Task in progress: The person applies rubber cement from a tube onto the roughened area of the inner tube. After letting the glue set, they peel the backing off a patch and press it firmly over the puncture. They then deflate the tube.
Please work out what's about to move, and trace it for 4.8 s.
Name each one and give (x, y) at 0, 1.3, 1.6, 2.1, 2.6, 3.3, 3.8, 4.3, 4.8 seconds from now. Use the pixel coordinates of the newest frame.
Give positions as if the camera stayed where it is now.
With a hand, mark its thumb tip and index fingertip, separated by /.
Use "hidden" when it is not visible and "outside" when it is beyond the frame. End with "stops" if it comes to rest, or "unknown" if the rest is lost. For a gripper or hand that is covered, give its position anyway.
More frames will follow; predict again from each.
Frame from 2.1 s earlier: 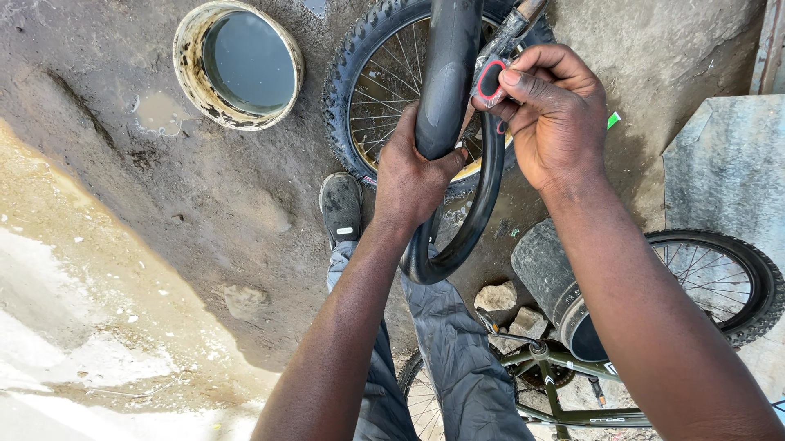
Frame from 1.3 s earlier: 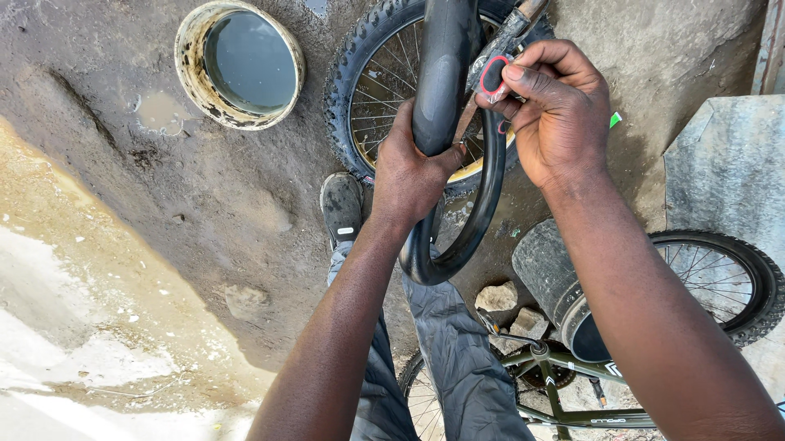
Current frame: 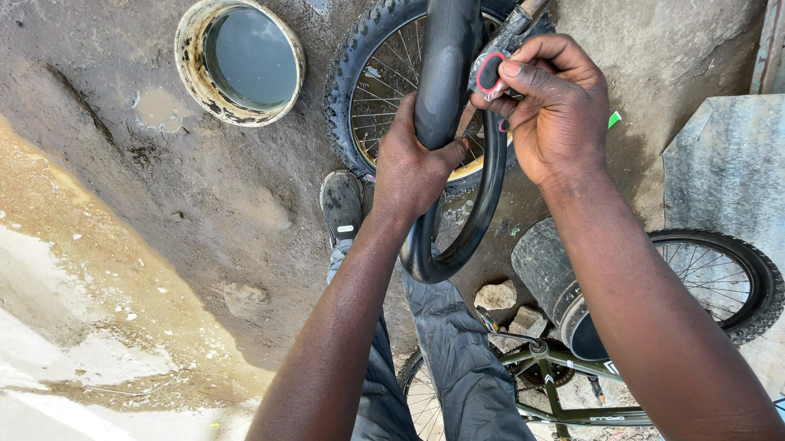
black rubber inner tube: (439, 110) (436, 107) (436, 104) (435, 92) (443, 90) (451, 99) stops
red-edged black repair patch: (489, 72) (474, 73) (477, 64) (481, 57) (487, 36) (471, 56) stops
left hand: (463, 144)/(437, 112) (461, 142)/(435, 107) (455, 134)/(433, 90) (453, 117)/(429, 69) (462, 114)/(436, 67) (469, 112)/(443, 72) stops
right hand: (505, 69)/(518, 65) (486, 68)/(501, 60) (493, 61)/(507, 56) (495, 53)/(511, 48) (498, 31)/(515, 22) (479, 49)/(501, 40) (475, 49)/(494, 41) stops

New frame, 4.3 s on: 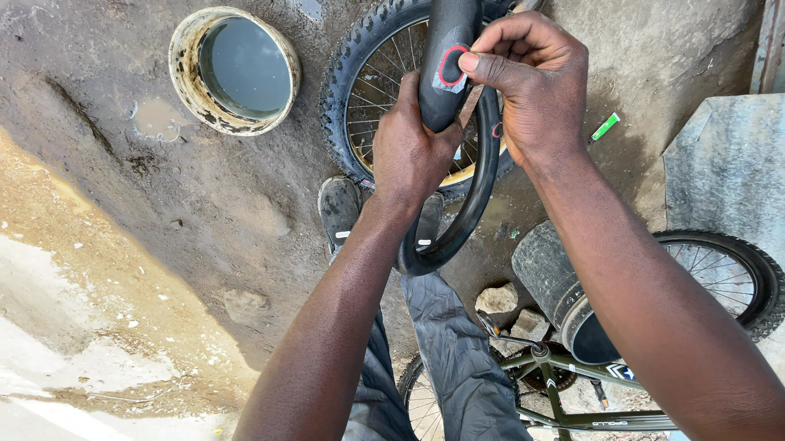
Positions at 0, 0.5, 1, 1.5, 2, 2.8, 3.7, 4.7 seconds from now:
black rubber inner tube: (439, 109) (442, 110) (453, 116) (461, 124) (446, 129) (441, 124) (453, 137) (453, 136)
red-edged black repair patch: (453, 67) (456, 67) (467, 66) (471, 92) (453, 89) (447, 82) (464, 94) (459, 95)
left hand: (454, 127)/(431, 85) (456, 123)/(433, 86) (464, 122)/(443, 90) (476, 137)/(446, 112) (464, 151)/(438, 116) (462, 148)/(442, 118) (465, 159)/(438, 135) (473, 156)/(441, 133)
right hand: (461, 60)/(479, 52) (460, 58)/(481, 54) (446, 83)/(501, 38) (448, 64)/(489, 11) (451, 113)/(488, 5) (451, 71)/(450, 47) (444, 102)/(467, 110) (456, 104)/(465, 46)

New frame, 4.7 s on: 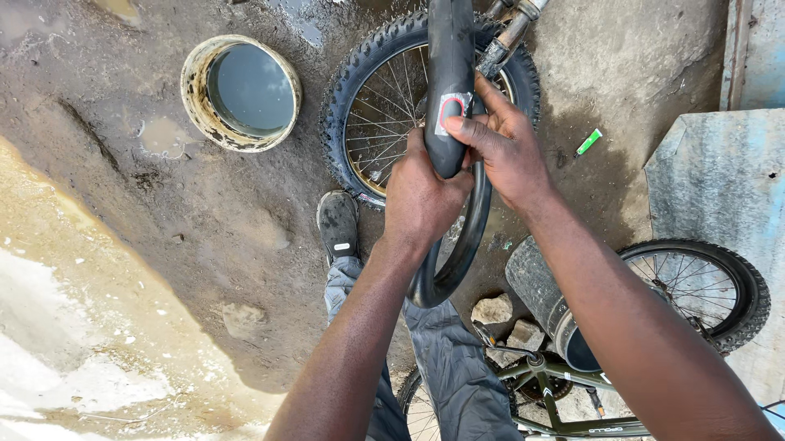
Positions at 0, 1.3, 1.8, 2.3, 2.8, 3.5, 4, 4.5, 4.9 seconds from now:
black rubber inner tube: (446, 149) (375, 167) (320, 154) (308, 152) (307, 160) (310, 151) (319, 143) stops
red-edged black repair patch: (451, 114) (366, 140) (307, 134) (295, 167) (287, 189) (295, 202) (304, 207) (306, 209) (307, 213)
left hand: (464, 167)/(436, 147) (409, 181)/(366, 154) (352, 160)/(302, 123) unknown
right hand: (449, 122)/(455, 71) (449, 136)/(460, 143) (461, 150)/(467, 162) (486, 154)/(507, 137) (442, 72)/(432, 73) (411, 74)/(428, 79) (416, 68)/(420, 76) (432, 61)/(419, 72) (420, 68)/(417, 78)

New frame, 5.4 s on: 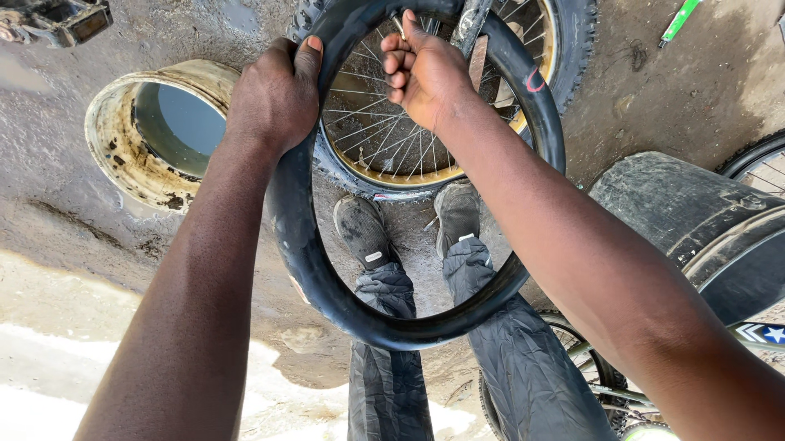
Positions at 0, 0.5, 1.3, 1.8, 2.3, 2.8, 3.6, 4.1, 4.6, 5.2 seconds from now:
black rubber inner tube: (291, 202) (296, 203) (310, 165) (296, 63) outside (318, 35) (316, 37) (314, 54) (320, 62) (311, 86)
red-edged black repair patch: (299, 289) (303, 289) (303, 218) hidden hidden hidden hidden hidden hidden hidden
left hand: (315, 38)/(302, 66) (313, 40)/(303, 68) (314, 43)/(315, 63) (274, 81)/(274, 85) outside/(256, 16) (304, 88)/(285, 92) (329, 48)/(326, 73) (311, 86)/(306, 68) (316, 130)/(304, 122) (308, 142)/(303, 137)
right hand: (406, 12)/(385, 47) (394, 45)/(397, 67) (534, 120)/(556, 112) (555, 87)/(581, 80) (548, 54)/(575, 55) outside (501, 121)/(517, 132) (526, 110)/(549, 110) (563, 83)/(589, 71) (435, 148)/(444, 135)

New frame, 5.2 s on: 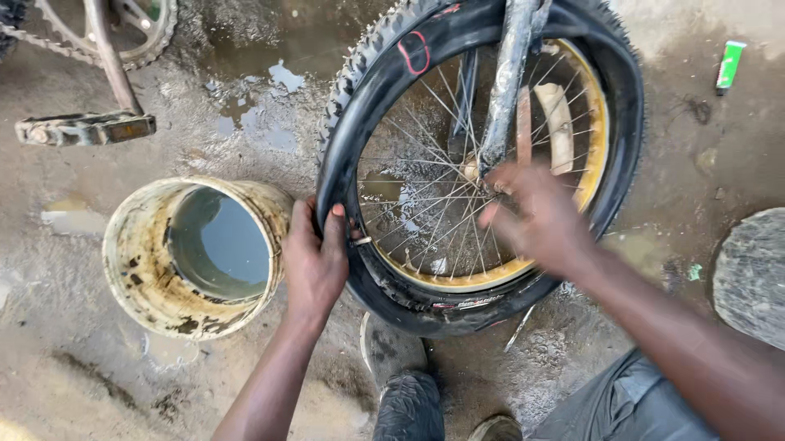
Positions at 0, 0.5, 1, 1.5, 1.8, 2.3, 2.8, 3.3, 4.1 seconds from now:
black rubber inner tube: (343, 147) (361, 135) (367, 151) (338, 89) (365, 121) (385, 85) (383, 127) (347, 68) (279, 158)
red-edged black repair patch: hidden hidden (527, 297) (540, 291) (582, 250) (615, 226) (630, 197) hidden hidden
gold-rimmed bicycle wheel with knobby tire: (481, 159) (481, 159) (481, 159) (481, 159) (481, 159) (481, 159) (481, 159) (481, 159) (492, 145)
left hand: (343, 210)/(339, 210) (345, 182)/(346, 190) (371, 180)/(342, 188) (323, 116)/(313, 137) (368, 219)/(327, 188) (358, 146)/(343, 143) (382, 172)/(347, 133) (306, 93)/(302, 94) (379, 243)/(359, 230)
right hand: (501, 203)/(510, 182) (533, 93)/(555, 61) outside (620, 44)/(637, 41) (588, 33)/outside (630, 51)/(620, 14) (572, 63)/(607, 21) (598, 80)/(623, 44) (372, 270)/(381, 247)

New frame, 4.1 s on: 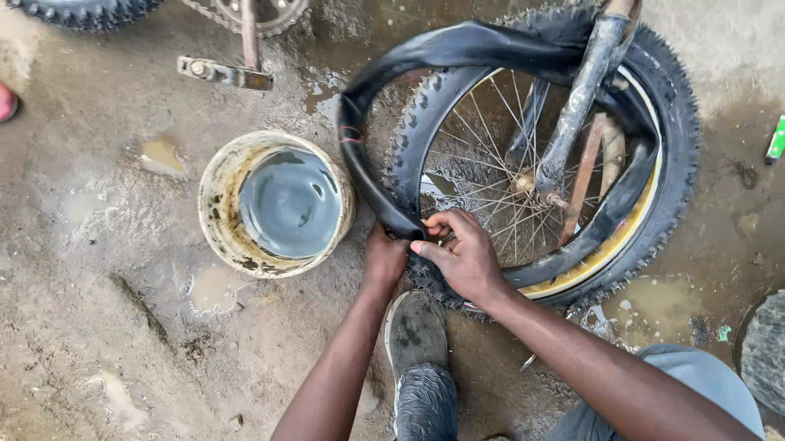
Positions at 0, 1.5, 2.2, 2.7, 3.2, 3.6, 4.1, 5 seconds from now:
black rubber inner tube: (353, 135) (373, 157) (386, 161) (407, 159) (423, 160) (401, 163) (406, 148) (409, 133)
long flat rusty file: (583, 179) (583, 179) (611, 199) (624, 228) stops
left hand: (421, 232)/(404, 217) (374, 209)/(393, 218) (412, 241)/(400, 196) (381, 206)/(397, 187) (419, 234)/(399, 212) (422, 215)/(415, 211) (423, 231)/(402, 229) (425, 225)/(425, 222)
right hand: (416, 248)/(428, 229) (421, 252)/(437, 249) (669, 156)/(668, 174) (474, 278)/(487, 248) (438, 264)/(440, 263) (420, 245)/(424, 251) (431, 238)/(433, 251) (442, 245)/(443, 238)

